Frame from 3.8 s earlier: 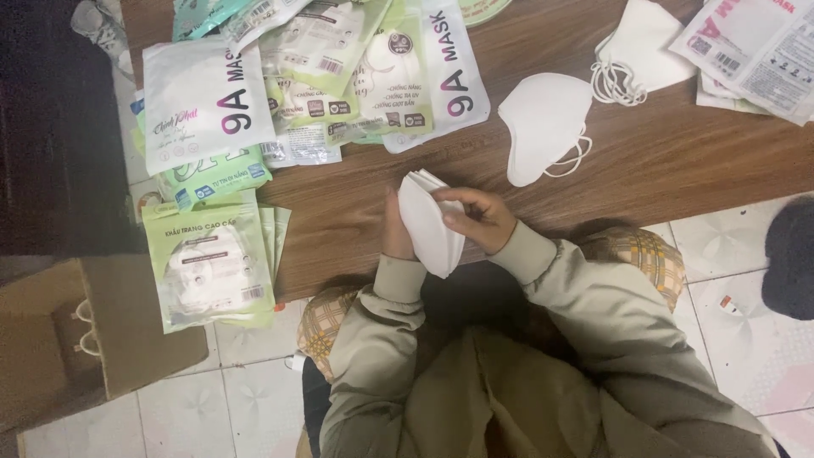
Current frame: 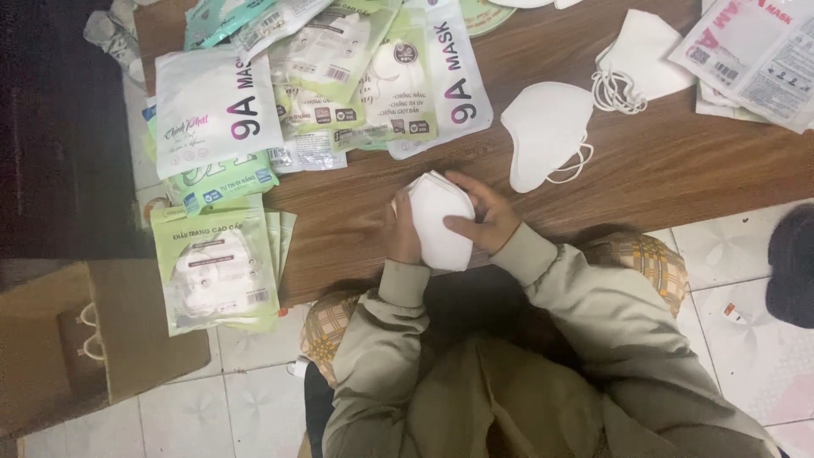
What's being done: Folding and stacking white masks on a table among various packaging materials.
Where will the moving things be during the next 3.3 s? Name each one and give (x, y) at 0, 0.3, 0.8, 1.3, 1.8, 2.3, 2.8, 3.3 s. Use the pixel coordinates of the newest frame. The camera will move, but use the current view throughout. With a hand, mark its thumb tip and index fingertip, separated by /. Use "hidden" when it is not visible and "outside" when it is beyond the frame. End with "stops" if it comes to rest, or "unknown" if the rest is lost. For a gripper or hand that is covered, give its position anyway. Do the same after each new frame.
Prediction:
stack of white masks: (440, 221) (455, 181) (428, 206) (410, 199) (407, 210) (412, 212) (410, 210) (340, 234)
clear 9A mask bag with pink lettering: (753, 53) (753, 53) (753, 53) (753, 53) (753, 53) (772, 45) (761, 50) (457, 200)
left hand: (403, 186)/(397, 196) (394, 194)/(377, 203) (447, 210)/(419, 188) (414, 171)/(393, 158) (418, 221)/(389, 203) (422, 223)/(412, 215) (421, 223)/(407, 214) (361, 244)/(320, 244)
right hand: (446, 222)/(451, 174) (474, 179)/(493, 135) (455, 212)/(464, 175) (548, 186)/(560, 157) (711, 114)/(727, 88) (716, 123)/(708, 103) (731, 90)/(726, 72) (428, 230)/(418, 214)

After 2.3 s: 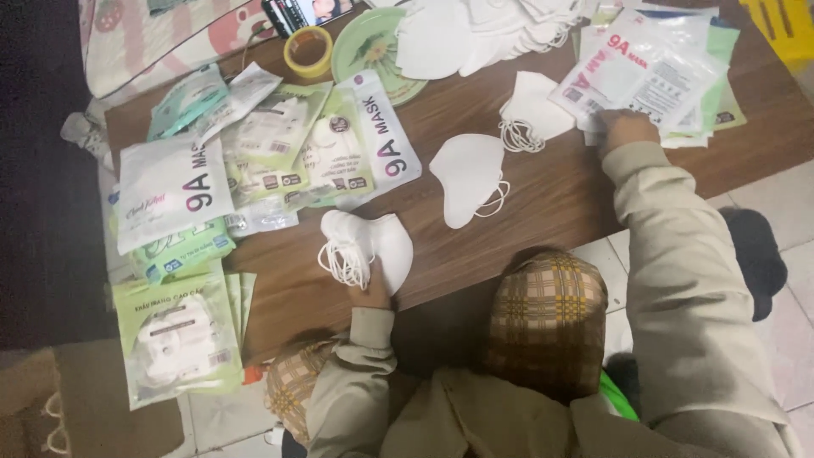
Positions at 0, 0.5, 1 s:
stack of white masks: (366, 249) (364, 247) (293, 274)
clear 9A mask bag with pink lettering: (636, 79) (618, 84) (401, 232)
left hand: (376, 258)/(368, 252) (374, 258)/(362, 252) (312, 280)/(277, 286)
right hand: (610, 143)/(601, 128) (601, 115)/(594, 102) (379, 263)/(368, 249)

